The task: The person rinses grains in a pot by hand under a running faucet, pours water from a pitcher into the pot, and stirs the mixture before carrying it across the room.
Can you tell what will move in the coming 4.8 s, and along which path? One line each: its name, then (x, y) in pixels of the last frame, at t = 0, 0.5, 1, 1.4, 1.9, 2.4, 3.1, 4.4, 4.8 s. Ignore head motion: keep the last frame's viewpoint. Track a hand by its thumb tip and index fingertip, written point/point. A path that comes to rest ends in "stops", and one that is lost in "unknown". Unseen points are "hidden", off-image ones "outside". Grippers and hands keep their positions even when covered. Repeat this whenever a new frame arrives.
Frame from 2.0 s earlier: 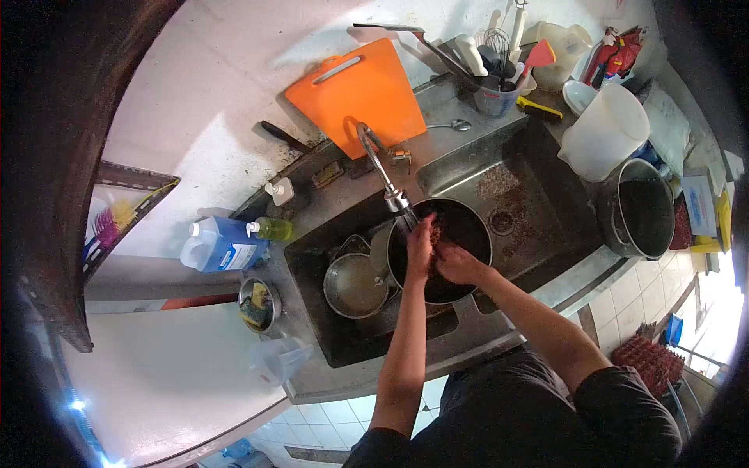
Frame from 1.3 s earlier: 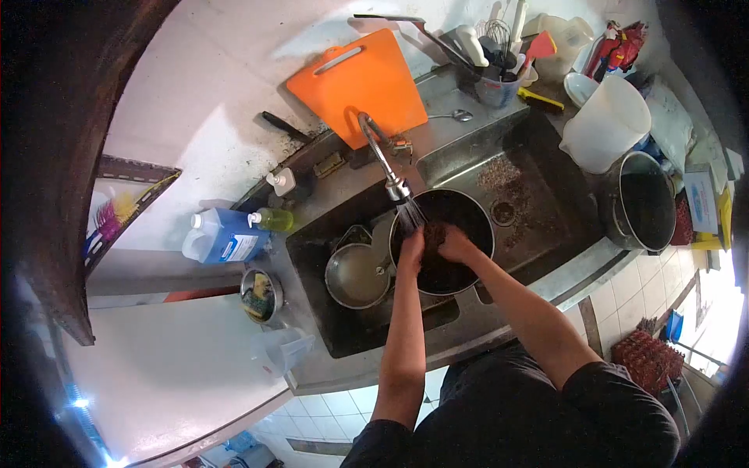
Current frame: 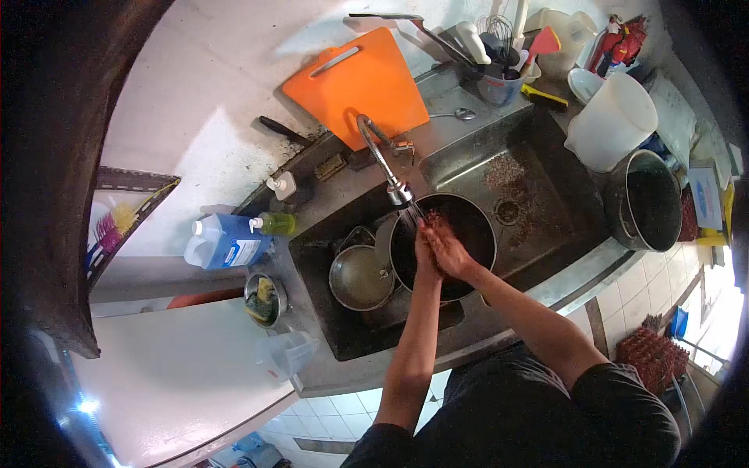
reddish-brown grains: (433, 220) hidden hidden hidden hidden hidden (443, 246) hidden (445, 235)
left hand: (416, 217)/(431, 216) (448, 248)/(438, 231) (457, 264)/(451, 244) (462, 259)/(456, 237) (467, 261)/(458, 238) (448, 253)/(442, 231) (438, 228)/(431, 228) (444, 224)/(437, 214) (436, 226)/(433, 224)
right hand: (429, 234)/(423, 228) (434, 218)/(432, 209) (429, 222)/(432, 221) (422, 232)/(422, 228) (408, 237)/(400, 230) (447, 228)/(439, 217) (447, 249)/(442, 223) (445, 233)/(440, 224) (441, 235)/(443, 230)

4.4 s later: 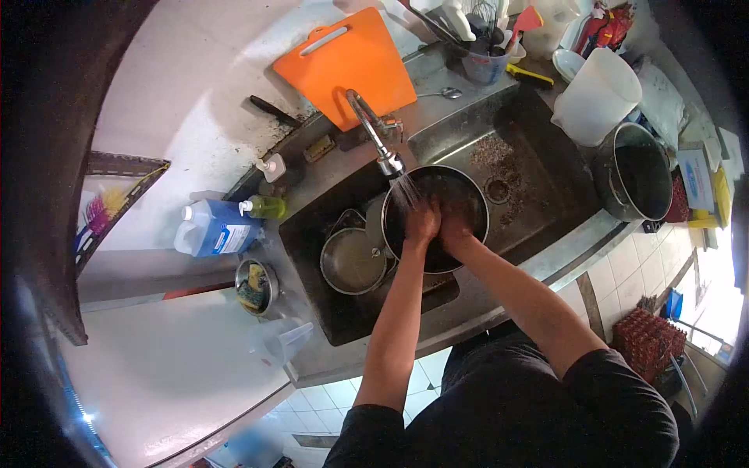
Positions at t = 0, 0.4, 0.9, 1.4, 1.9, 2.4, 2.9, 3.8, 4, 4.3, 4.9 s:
reddish-brown grains: hidden (436, 209) (424, 198) (426, 214) (429, 213) (431, 212) (433, 212) (422, 214) hidden hidden hidden
left hand: (435, 197)/(428, 189) (427, 200)/(424, 199) (412, 194)/(426, 189) (416, 187)/(428, 186) (426, 209)/(421, 204) (424, 218)/(423, 214) (417, 197)/(428, 203) (409, 187)/(423, 190) (431, 198)/(426, 191) (430, 211)/(423, 206) (425, 199)/(438, 198)
right hand: (437, 205)/(431, 198) (432, 207)/(434, 204) (427, 192)/(417, 193) (423, 227)/(422, 204) (440, 219)/(436, 206) (444, 241)/(442, 225) (427, 218)/(421, 212) (420, 228)/(417, 215) (432, 240)/(430, 222) (432, 216)/(430, 203) (438, 199)/(429, 205)

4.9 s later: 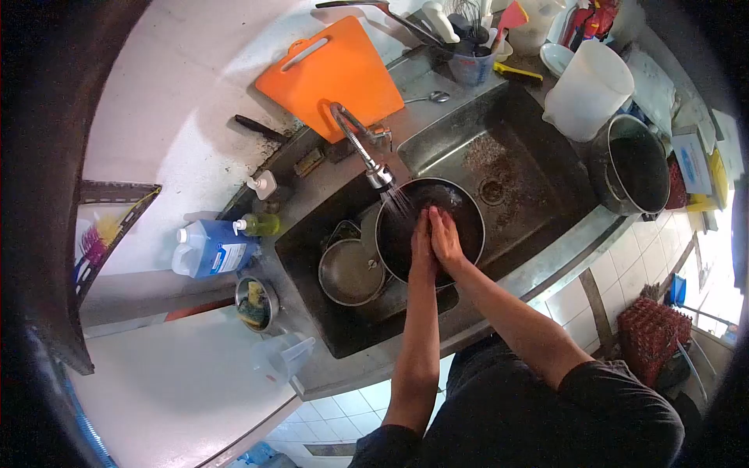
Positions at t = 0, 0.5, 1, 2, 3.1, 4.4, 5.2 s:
reddish-brown grains: hidden (418, 215) (422, 221) (430, 232) hidden (426, 221) (418, 218)
left hand: (418, 208)/(431, 207) (405, 204)/(421, 201) (428, 215)/(422, 205) (417, 214)/(429, 217) (426, 236)/(424, 234) (419, 217)/(413, 203) (408, 205)/(413, 206)
right hand: (430, 209)/(422, 215) (417, 224)/(418, 208) (420, 240)/(416, 228) (429, 212)/(428, 212) (438, 228)/(440, 225) (437, 232)/(432, 215) (423, 208)/(420, 204)

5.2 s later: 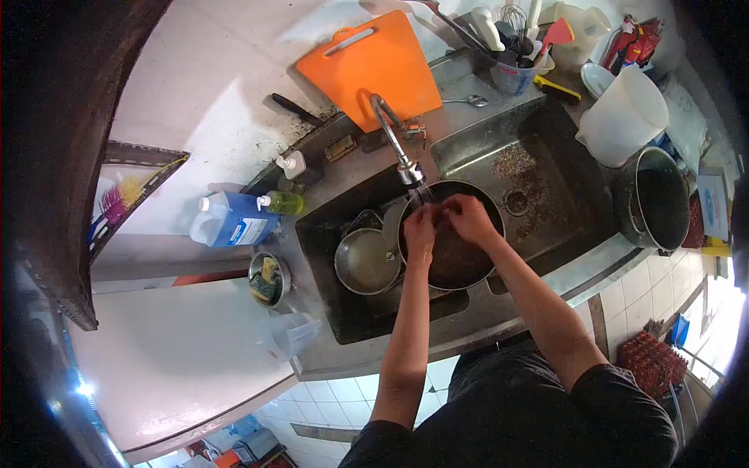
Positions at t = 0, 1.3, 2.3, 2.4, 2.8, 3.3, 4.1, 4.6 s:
metal pot with dark interior: (452, 234) (452, 234) (487, 271) (486, 270) (480, 266) (481, 270) (483, 271) (472, 278)
chrome gooseneck faucet: (392, 138) (365, 136) (369, 143) stops
reddish-brown grains: (442, 219) hidden hidden hidden (508, 264) (504, 270) (501, 273) (489, 280)
left hand: (435, 205)/(439, 206) (377, 173)/(362, 161) (413, 264)/(434, 246) (411, 260)/(432, 243) (407, 260)/(427, 244) (417, 259)/(441, 244) (423, 245)/(442, 234) (415, 257)/(429, 247)
right hand: (448, 209)/(446, 206) (498, 220)/(487, 200) (532, 260)/(525, 240) (528, 264)/(523, 243) (522, 262)/(517, 241) (518, 273)/(519, 244) (503, 281)/(510, 254) (488, 283)/(509, 248)

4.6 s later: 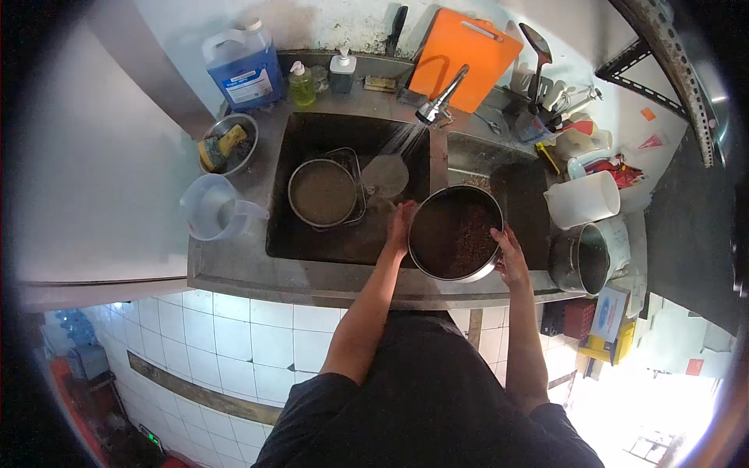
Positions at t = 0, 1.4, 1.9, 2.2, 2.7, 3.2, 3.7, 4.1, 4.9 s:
reddish-brown grains: (470, 241) (470, 231) (470, 236) (472, 238) (469, 247) (463, 245) (458, 244) (453, 243) (448, 242)
left hand: (400, 201)/(416, 199) (412, 231)/(413, 217) (416, 232)/(415, 219) (420, 230)/(421, 216) (420, 237)/(419, 224) (395, 211)/(420, 215) (399, 214)/(424, 215) (399, 215)/(420, 214) (397, 218)/(417, 218)
right hand: (496, 229)/(500, 221) (447, 129)/(445, 112) (472, 132)/(468, 133) (503, 235)/(497, 221) (497, 235)/(504, 221) (498, 235)/(506, 225) (495, 231)/(504, 222) (489, 232)/(502, 221) (481, 227)/(500, 219)

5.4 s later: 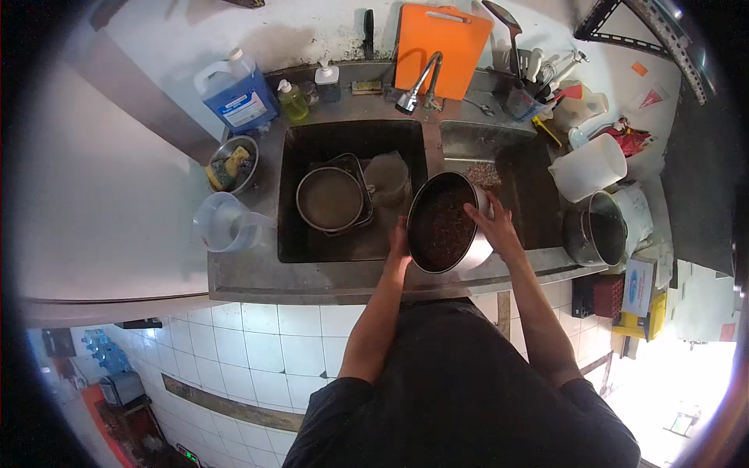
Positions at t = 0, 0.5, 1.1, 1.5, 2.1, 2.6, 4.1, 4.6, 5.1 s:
metal pot with dark interior: (448, 222) (446, 223) (446, 223) (445, 223) (446, 223) (444, 224) (441, 225) (441, 225) (472, 240)
left hand: (400, 212)/(418, 211) (400, 213)/(420, 211) (401, 214)/(421, 213) (401, 215)/(420, 213) (402, 217)/(419, 215) (402, 215)/(420, 214) (400, 217)/(417, 216) (401, 216)/(420, 215) (437, 187)/(438, 189)
right hand: (462, 217)/(485, 190) (460, 215)/(488, 192) (462, 217)/(471, 193) (460, 213)/(488, 191) (461, 210)/(488, 191) (456, 211)/(485, 190) (450, 210)/(479, 187) (453, 215)/(482, 187) (511, 249)/(496, 244)

